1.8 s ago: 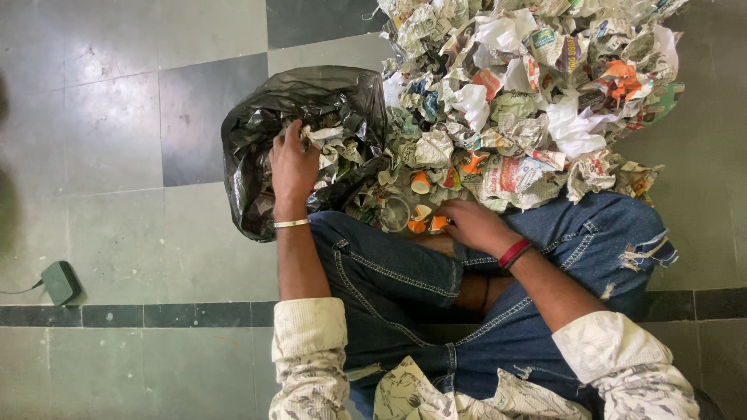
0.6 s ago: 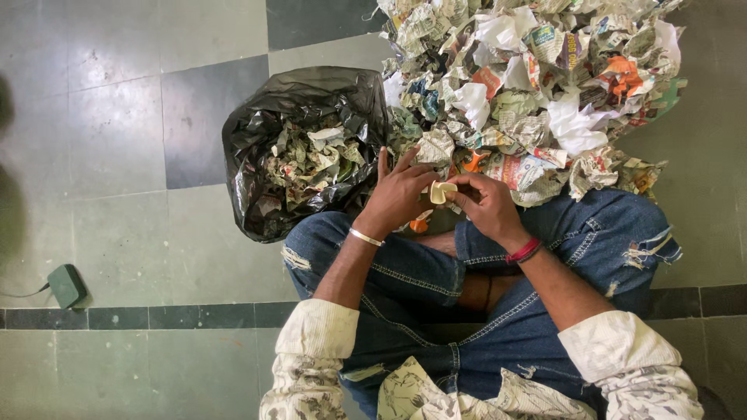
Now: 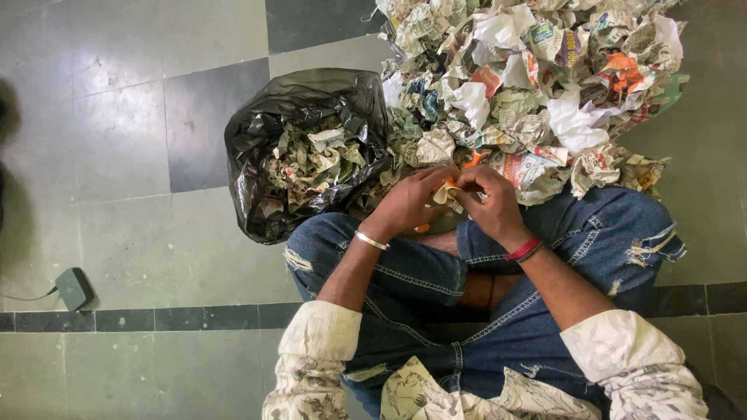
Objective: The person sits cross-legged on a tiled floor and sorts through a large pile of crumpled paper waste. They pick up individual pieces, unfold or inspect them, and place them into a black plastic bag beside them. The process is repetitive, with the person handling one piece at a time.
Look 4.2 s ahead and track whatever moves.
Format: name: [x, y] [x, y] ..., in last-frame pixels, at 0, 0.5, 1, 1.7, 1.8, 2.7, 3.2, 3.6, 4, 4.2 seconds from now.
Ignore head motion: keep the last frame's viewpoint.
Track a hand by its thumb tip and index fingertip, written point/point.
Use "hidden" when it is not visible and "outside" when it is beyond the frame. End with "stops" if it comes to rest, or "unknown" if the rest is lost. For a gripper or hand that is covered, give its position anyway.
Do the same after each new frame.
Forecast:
left hand: [446, 207]/[453, 166] [433, 186]/[443, 161] [435, 181]/[436, 172] [434, 177]/[436, 166] [435, 176]/[437, 166] [433, 173]/[432, 162] [442, 188]/[445, 175] [438, 185]/[441, 173] [438, 182]/[435, 168] [430, 173]/[424, 161]

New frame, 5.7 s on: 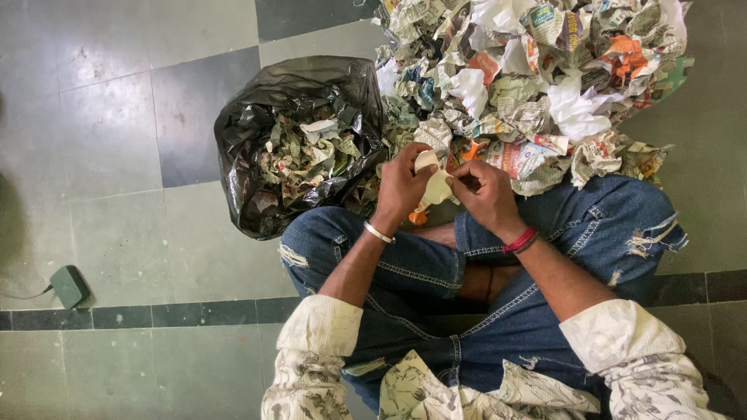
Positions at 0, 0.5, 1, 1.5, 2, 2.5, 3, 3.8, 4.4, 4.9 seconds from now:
orange and white paper cup: [437, 187] [441, 185] [440, 183] [451, 171] [444, 178] [442, 183] [424, 161] [336, 164] [238, 168] [300, 180]
cream paper cup fragment: [425, 160] [441, 161] [379, 137] [359, 133] [269, 140] [288, 152] stops
left hand: [434, 167]/[428, 151] [450, 172]/[434, 137] [380, 131]/[377, 125] [352, 132]/[353, 120] [248, 157]/[269, 121] [383, 131]/[373, 106] [432, 161]/[440, 146] [309, 138]/[295, 115] [262, 157]/[252, 150] [270, 147]/[239, 151]
right hand: [449, 180]/[453, 178] [452, 179]/[458, 176] [455, 180]/[465, 180] [461, 172]/[458, 157] [456, 178]/[453, 163] [454, 178]/[460, 160] [457, 182]/[451, 169] [442, 193]/[442, 185] stops

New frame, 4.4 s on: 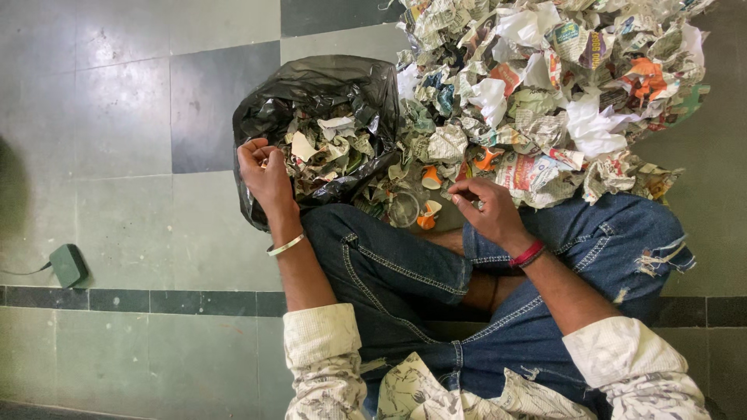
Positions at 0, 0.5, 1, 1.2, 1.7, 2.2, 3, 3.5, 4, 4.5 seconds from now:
orange and white paper cup: [264, 160] [320, 177] stops
cream paper cup fragment: [302, 147] [302, 147] [313, 155] [316, 151] [319, 160] stops
newspaper piece with red and yellow print: [447, 144] [447, 144] [447, 144] [447, 144] [447, 144] [447, 144] [473, 187] [463, 182] [445, 172] [465, 172]
left hand: [275, 149]/[264, 141] [283, 140]/[252, 142] [329, 156]/[311, 157] [327, 148]/[308, 149] [419, 163]/[412, 147] [439, 184]/[436, 162] [457, 191]/[450, 165] [443, 176]/[429, 179] [416, 151]/[424, 162] [423, 161]/[425, 153]
right hand: [455, 199]/[453, 191] [453, 200]/[452, 192] [451, 231]/[434, 213] [451, 218]/[440, 199] [456, 203]/[460, 175] [455, 208]/[462, 180] [495, 184]/[469, 170] [468, 193]/[470, 164] [482, 178]/[482, 156] [508, 163]/[514, 153]

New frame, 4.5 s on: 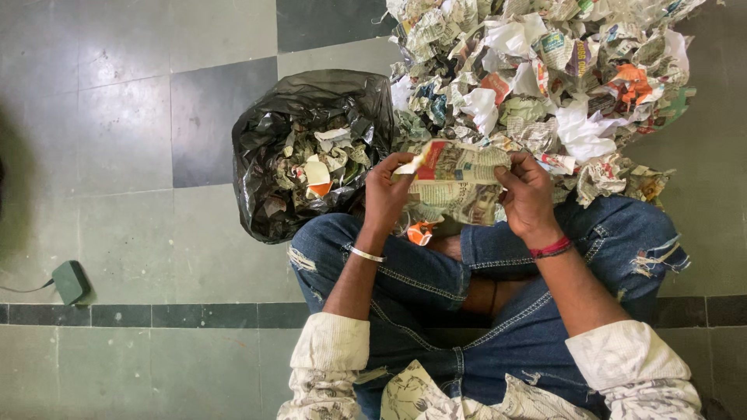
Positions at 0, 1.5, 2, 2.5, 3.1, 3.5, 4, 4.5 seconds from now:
newspaper piece with red and yellow print: [458, 180] [457, 207] [460, 196] [462, 199] [461, 202] [466, 207] [410, 160] [346, 136]
left hand: [417, 171]/[419, 163] [456, 209]/[457, 193] [461, 198]/[450, 191] [467, 191]/[457, 198] [464, 193]/[470, 207] [461, 195]/[468, 209] [402, 162]/[404, 144] [353, 136]/[354, 111]
right hand: [501, 170]/[505, 160] [453, 222]/[458, 207] [462, 205]/[463, 200] [457, 204]/[466, 207] [467, 211]/[464, 225] [485, 198]/[470, 206] [488, 178]/[483, 178] [468, 194]/[462, 173]

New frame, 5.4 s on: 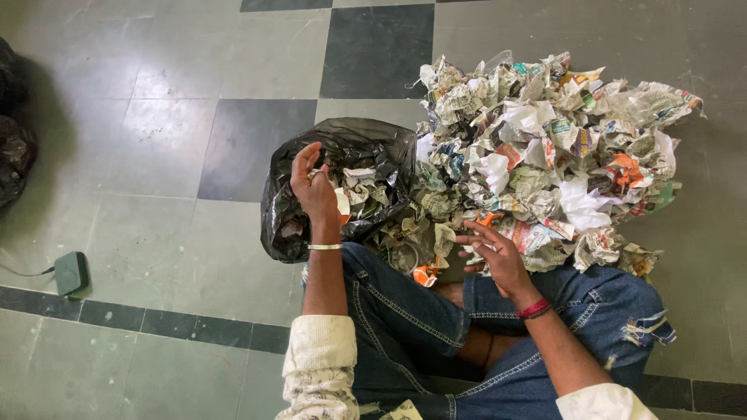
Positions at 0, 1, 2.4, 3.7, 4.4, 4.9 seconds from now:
newspaper piece with orange print: hidden hidden hidden [473, 226] [482, 228] [483, 263]
left hand: [320, 172]/[317, 145] [447, 201]/[436, 179] [355, 205]/[338, 196] [461, 242]/[463, 213] [459, 238]/[456, 211] [483, 263]/[481, 224]
right hand: [475, 243]/[466, 224] [510, 224]/[496, 226] [485, 228]/[469, 230] [475, 255]/[484, 237] [503, 232]/[502, 216] [496, 247]/[481, 237]

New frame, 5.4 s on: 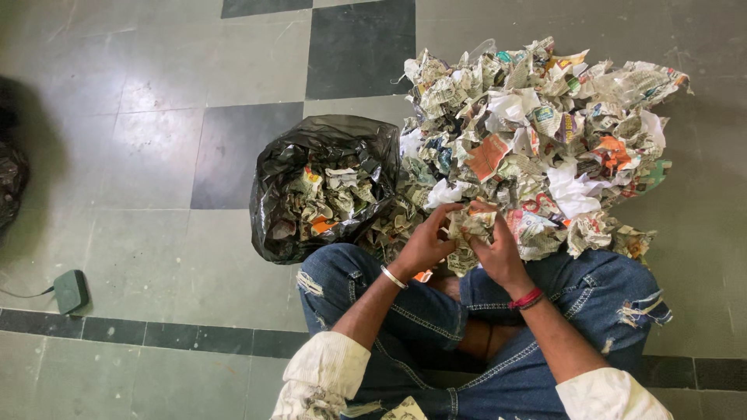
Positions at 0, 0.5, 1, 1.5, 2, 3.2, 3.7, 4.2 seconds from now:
newspaper piece with orange print: [469, 228] [473, 227] [477, 224] [474, 223] [489, 217] [325, 205] stops
newspaper scrap with red lettering: hidden hidden hidden hidden hidden hidden [440, 218] [473, 223]
left hand: [455, 245]/[460, 206] [462, 228]/[453, 207] [467, 250]/[462, 221] [470, 248]/[456, 235] [450, 246]/[445, 236] [455, 252]/[450, 229] [445, 239]/[441, 225] [455, 223]/[453, 219]
right hand: [467, 234]/[472, 205] [481, 229]/[478, 219] [470, 227]/[473, 205] [475, 224]/[466, 217] [480, 216]/[484, 244] [466, 241]/[467, 224] [462, 244]/[462, 229] [474, 235]/[484, 202]

